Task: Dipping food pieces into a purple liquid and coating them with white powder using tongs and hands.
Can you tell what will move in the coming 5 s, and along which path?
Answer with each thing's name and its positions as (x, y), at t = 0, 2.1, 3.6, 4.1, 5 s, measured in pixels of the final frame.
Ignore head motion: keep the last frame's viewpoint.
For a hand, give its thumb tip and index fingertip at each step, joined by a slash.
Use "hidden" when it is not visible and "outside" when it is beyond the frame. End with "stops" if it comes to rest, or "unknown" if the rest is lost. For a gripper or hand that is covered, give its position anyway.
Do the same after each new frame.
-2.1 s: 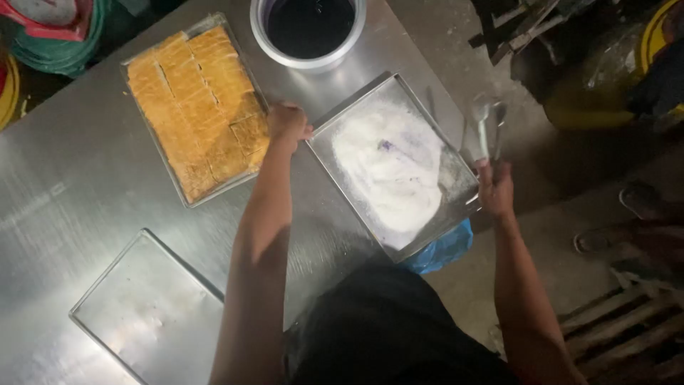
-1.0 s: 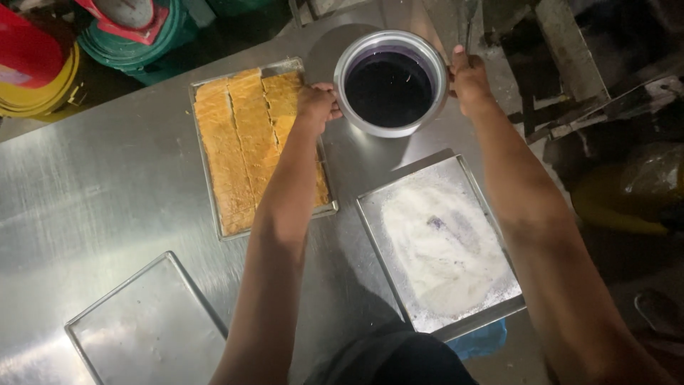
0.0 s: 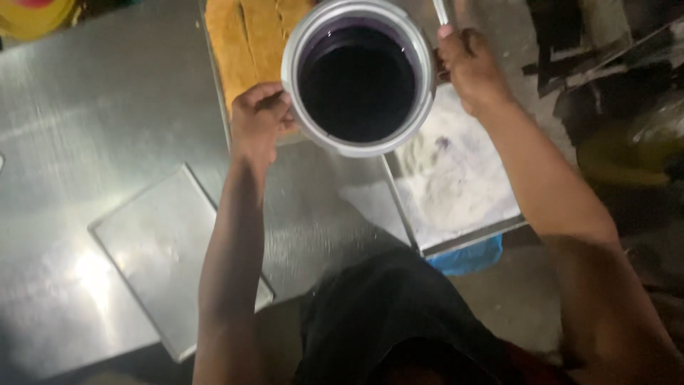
metal tongs: (441, 13) (503, 197) (428, 147) (342, 120) (303, 110)
round metal pot of purple liquid: (358, 79) (323, 207) stops
empty metal baking tray: (180, 262) (181, 254) (181, 247) (153, 263) (153, 263)
small rectangular cake slice: hidden hidden hidden (305, 130) (284, 121)
left hand: (288, 95)/(293, 88) (217, 336)/(213, 322) (212, 315)/(223, 320) (245, 372)/(258, 374) (301, 376)/(304, 379)
right hand: (450, 29)/(450, 42) (509, 226)/(536, 209) (457, 168)/(456, 158) (367, 126)/(363, 117) (335, 108)/(322, 92)

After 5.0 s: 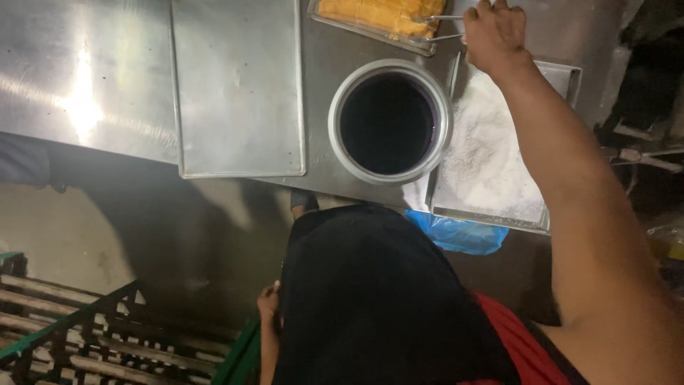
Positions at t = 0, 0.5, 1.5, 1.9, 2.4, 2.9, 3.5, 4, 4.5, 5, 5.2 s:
metal tongs: (444, 28) (442, 35) (430, 135) (415, 144) (411, 144) (409, 141) (409, 144) (420, 145) (412, 141) (412, 142) (421, 148)
empty metal baking tray: (238, 77) (238, 77) (238, 77) (238, 77) (228, 102) (239, 108) (243, 106) (248, 107) (250, 109) (256, 105) (256, 105)
small rectangular cake slice: (415, 29) (419, 34) (391, 122) (391, 133) (391, 135) (390, 137) (384, 137) (385, 125) (382, 127) stops
left hand: (279, 278)/(278, 283) (278, 272)/(276, 273) (265, 237)/(274, 241) (253, 228)/(254, 229) (211, 179)/(216, 182) (228, 192)/(228, 192) (233, 193)/(232, 192) (235, 195)/(235, 194) (236, 196)/(239, 198) (220, 209)/(242, 208) (221, 218)/(244, 219)
right hand: (474, 43)/(475, 20) (463, 52)/(474, 33) (450, 154)/(454, 137) (443, 165)/(442, 155) (438, 163)/(437, 156) (434, 159)/(433, 152) (428, 162)/(433, 152) (438, 164)/(443, 151) (430, 163)/(435, 154) (431, 162)/(434, 146) (435, 171)/(442, 153)

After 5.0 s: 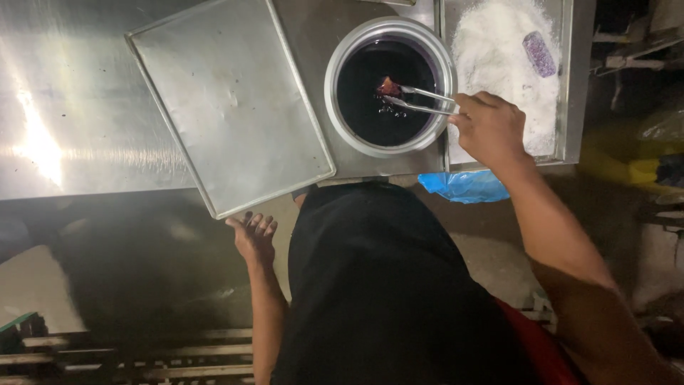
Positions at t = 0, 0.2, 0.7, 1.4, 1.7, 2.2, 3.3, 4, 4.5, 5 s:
metal tongs: (427, 101) (439, 106) (457, 107) (456, 108) (445, 113) (556, 111) outside outside outside outside
small rectangular cake slice: (389, 89) (395, 87) (414, 83) (416, 79) (404, 88) (532, 76) stops
left hand: (229, 221)/(249, 212) (230, 228)/(253, 222) (258, 235)/(276, 238) (256, 227)/(273, 231) (259, 223)/(275, 229) (269, 216)/(282, 222) (281, 248)/(290, 251) (280, 249)/(286, 251) (289, 247)/(293, 250) (287, 244)/(291, 250)
right hand: (453, 118)/(453, 100) (459, 127)/(464, 106) (473, 131)/(484, 110) (473, 136)/(484, 115) (463, 138)/(474, 119) (560, 140)/(582, 123) outside outside outside outside

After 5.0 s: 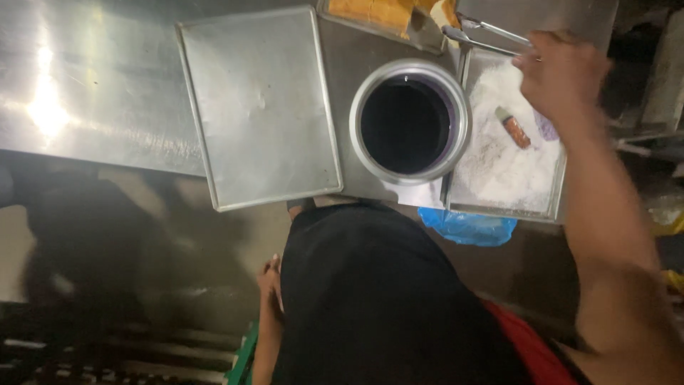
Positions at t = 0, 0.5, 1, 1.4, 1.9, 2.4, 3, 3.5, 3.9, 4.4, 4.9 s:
metal tongs: (494, 37) (446, 123) (442, 126) (444, 126) (446, 128) (445, 131) (446, 136) (470, 138) (485, 141) (473, 154) (473, 156)
small rectangular cake slice: (446, 18) (417, 118) hidden hidden hidden hidden (418, 128) (432, 115) (447, 112) (438, 127) (437, 131)
left hand: (276, 253)/(277, 260) (279, 237)/(281, 241) (280, 250)/(280, 251) (279, 241)/(278, 244) (283, 243)/(283, 247) (281, 242)/(283, 246) (282, 239)/(283, 243) (283, 240)/(284, 244) (289, 237)/(290, 236) stops
right hand: (517, 63)/(531, 51) (468, 140)/(474, 128) (471, 146)/(471, 133) (475, 148)/(476, 135) (472, 155)/(475, 136) (475, 151)/(475, 141) (477, 155)/(476, 144) (489, 159)/(496, 146) (499, 166)/(511, 150) (490, 176)/(499, 161) (487, 180)/(496, 165)

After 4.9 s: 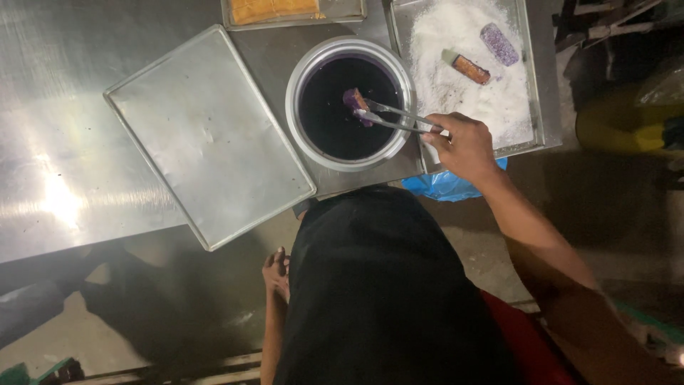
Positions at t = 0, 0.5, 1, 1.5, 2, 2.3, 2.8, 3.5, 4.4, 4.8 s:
metal tongs: (401, 118) (485, 63) (517, 26) outside outside outside outside (373, 94) stops
small rectangular cake slice: (358, 106) (440, 34) (435, 19) stops
small rectangular cake slice: hidden hidden hidden hidden outside outside outside (348, 101) stops
left hand: (281, 248)/(286, 252) (284, 244)/(288, 248) (292, 249)/(290, 247) (284, 257)/(285, 261) (288, 266)/(290, 266) (286, 265)/(288, 267) (285, 268)/(289, 270) (282, 253)/(285, 256) (283, 256)/(285, 257) (286, 257)/(288, 261)
right hand: (423, 137)/(427, 118) (502, 97)/(505, 77) (535, 65)/(558, 31) outside outside outside outside (406, 105)/(399, 88) (409, 104)/(402, 94) (409, 104)/(402, 93)

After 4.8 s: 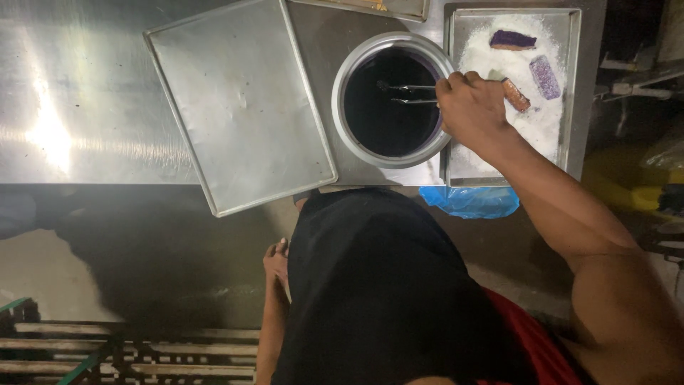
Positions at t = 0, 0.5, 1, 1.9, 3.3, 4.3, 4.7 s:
metal tongs: (419, 95) (424, 96) (445, 108) (450, 127) (520, 19) outside outside
small rectangular cake slice: (387, 89) (389, 92) (396, 84) (397, 104) (502, 104) stops
right hand: (452, 107)/(449, 94) (453, 113)/(456, 99) (467, 132)/(476, 114) (470, 154)/(480, 137) (525, 64)/(554, 29) outside outside

